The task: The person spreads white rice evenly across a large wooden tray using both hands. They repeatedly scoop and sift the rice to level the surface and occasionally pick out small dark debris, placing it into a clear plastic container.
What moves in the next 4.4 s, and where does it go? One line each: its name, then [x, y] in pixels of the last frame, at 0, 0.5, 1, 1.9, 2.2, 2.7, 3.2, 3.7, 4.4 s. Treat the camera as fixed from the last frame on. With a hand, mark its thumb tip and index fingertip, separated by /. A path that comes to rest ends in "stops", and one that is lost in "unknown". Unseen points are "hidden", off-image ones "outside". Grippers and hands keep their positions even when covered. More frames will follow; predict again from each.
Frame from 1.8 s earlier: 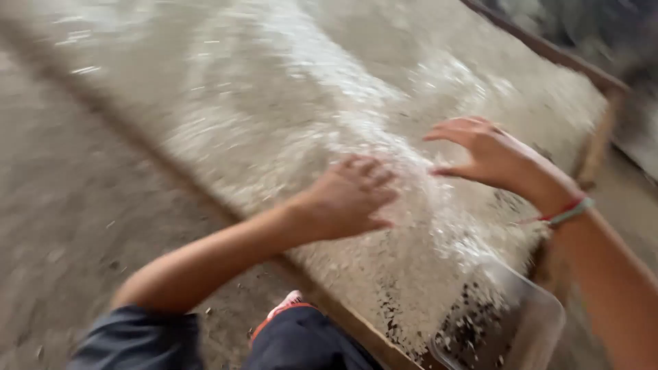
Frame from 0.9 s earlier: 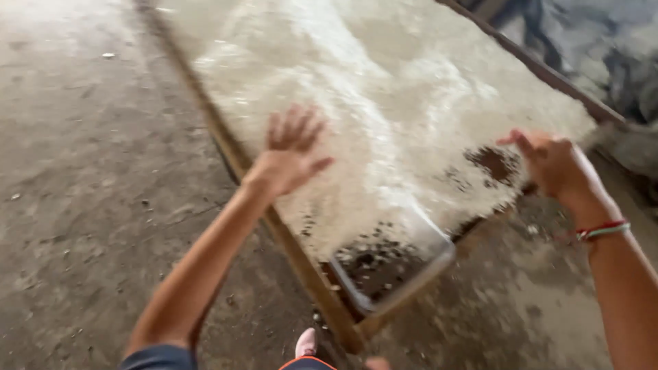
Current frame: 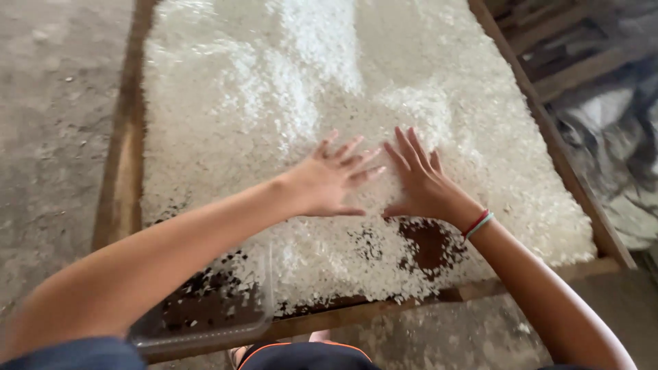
pile of white rice: [344, 118] [338, 117] [343, 134] [348, 128] [346, 120] [358, 128] stops
left hand: [366, 219]/[383, 171] [372, 193]/[385, 141] [370, 155]/[377, 135] [361, 137]/[362, 137] [355, 146]/[361, 135] [361, 149]/[379, 145] [358, 182]/[362, 164] [372, 149]/[382, 159] [380, 216]/[404, 192]
right hand: [380, 220]/[381, 145] [397, 194]/[388, 148] [411, 177]/[407, 150] [450, 128]/[417, 141] [424, 149]/[415, 151] [448, 157]/[442, 151] [474, 152]/[479, 104] [503, 152]/[494, 127] [415, 227]/[402, 168]

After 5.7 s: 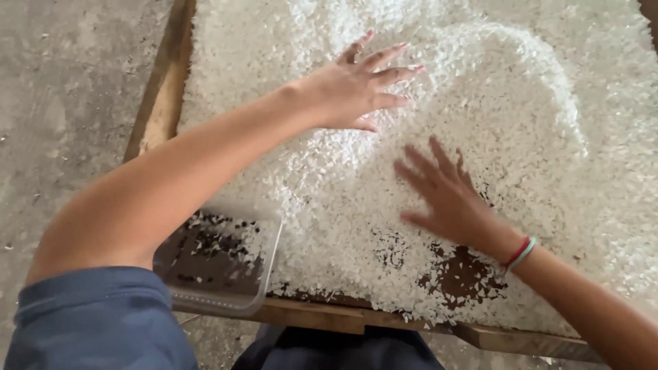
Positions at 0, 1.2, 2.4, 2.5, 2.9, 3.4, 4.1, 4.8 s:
pile of white rice: [411, 113] [416, 118] [434, 118] [430, 120] [421, 126] [423, 117] [417, 135] [427, 127]
left hand: [374, 135]/[411, 102] [422, 267]/[440, 235] [483, 264]/[518, 227] [475, 250]/[520, 222] [501, 142]/[520, 113] [469, 247]/[496, 202] [521, 144]/[557, 114] [425, 199]/[456, 175]
right hand: [402, 216]/[395, 160] [451, 167]/[448, 126] [613, 142]/[592, 107] [598, 145]/[583, 110] [589, 144]/[574, 115] [498, 149]/[518, 117] [605, 124]/[574, 122] [580, 131]/[573, 105]

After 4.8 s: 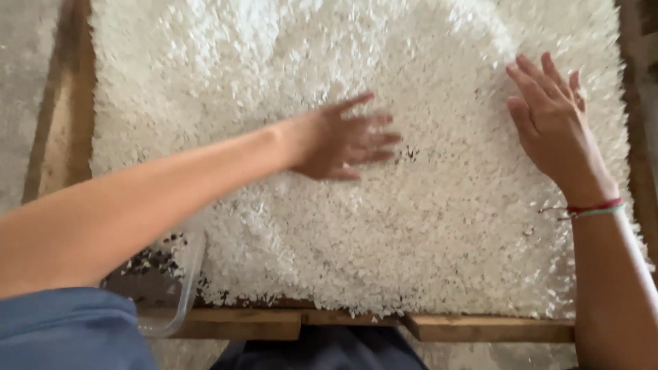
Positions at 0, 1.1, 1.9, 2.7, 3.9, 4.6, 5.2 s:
pile of white rice: [355, 108] [339, 136] [357, 98] [347, 86] [370, 83] [344, 100] [344, 99]
left hand: [362, 186]/[395, 156] [408, 284]/[447, 248] [396, 112]/[404, 57] [463, 87]/[483, 75] [449, 183]/[469, 147] [421, 192]/[444, 144] [423, 206]/[430, 145]

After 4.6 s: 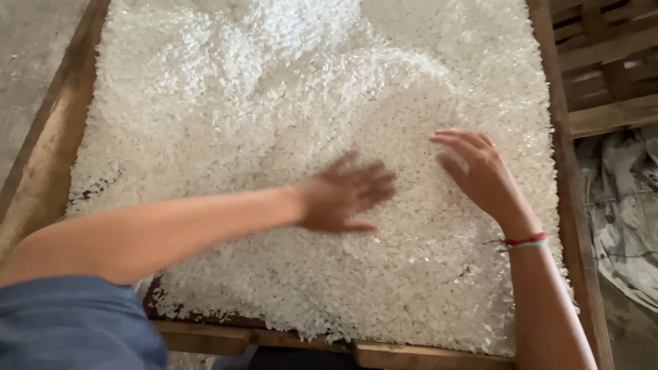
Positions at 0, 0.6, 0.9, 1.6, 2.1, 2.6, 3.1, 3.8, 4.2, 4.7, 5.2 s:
pile of white rice: [314, 139] [314, 138] [318, 143] [312, 142] [307, 132] [318, 125] [320, 132] [290, 111] [293, 119] [293, 119] [287, 102]
left hand: [377, 226]/[400, 184] [376, 239]/[388, 185] [376, 241]/[382, 186] [375, 240]/[382, 192] [430, 95]/[433, 58] [444, 139]/[435, 109] [367, 254]/[359, 202] [287, 286]/[295, 247] [298, 274]/[301, 248] [303, 287]/[299, 247] [313, 290]/[307, 251]
right hand: [441, 157]/[430, 136] [405, 187]/[398, 176] [407, 187]/[390, 176] [430, 170]/[423, 155] [458, 143]/[462, 152] [472, 138]/[461, 139] [422, 98]/[417, 70] [349, 210]/[342, 151] [377, 139]/[375, 112] [369, 88]/[381, 65] [348, 192]/[328, 150]

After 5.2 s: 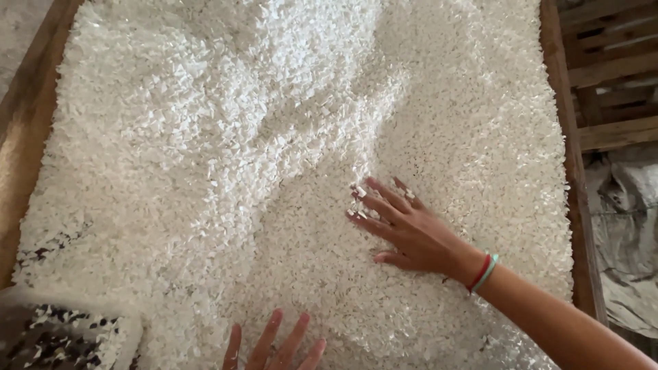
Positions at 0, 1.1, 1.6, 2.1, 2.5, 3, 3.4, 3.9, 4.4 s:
pile of white rice: [303, 154] [307, 153] [308, 149] [309, 150] [311, 149] [317, 153] [318, 154] [314, 156] [311, 162]
left hand: outside/[323, 331] [322, 366]/[321, 330] [320, 351]/[322, 326] [318, 355]/[319, 327] [318, 359]/[314, 329] [307, 363]/[318, 328] outside/[312, 334] outside/[313, 334] outside/[315, 337]
right hand: [368, 260]/[347, 212] [361, 68]/[359, 56] [390, 208]/[384, 169] [395, 92]/[401, 57] [388, 102]/[387, 116] [381, 147]/[387, 132] [431, 161]/[429, 115] [434, 170]/[462, 160] [486, 149]/[478, 117]

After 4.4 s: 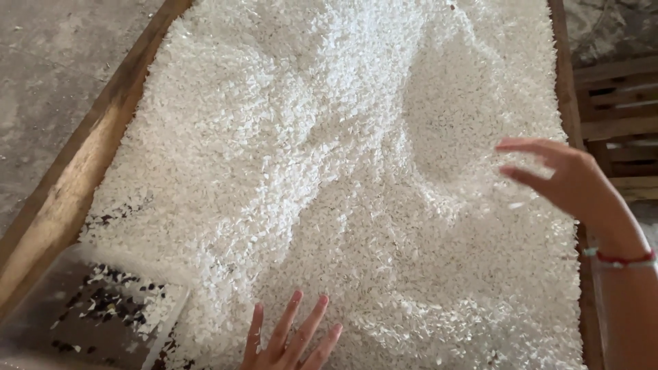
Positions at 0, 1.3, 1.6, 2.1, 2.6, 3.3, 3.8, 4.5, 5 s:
left hand: outside/[341, 320] [349, 358]/[345, 318] [331, 349]/[338, 322] [305, 341]/[343, 321] [337, 361]/[345, 319] [319, 339]/[347, 322] [331, 344]/[349, 318] [342, 360]/[350, 322] outside/[352, 330]
right hand: [506, 172]/[500, 144] [450, 172]/[440, 157] [463, 186]/[460, 144] [495, 193]/[501, 142] [495, 155]/[495, 170] [446, 158]/[437, 163] [469, 144]/[452, 168] [458, 196]/[443, 191] [427, 249]/[409, 251]

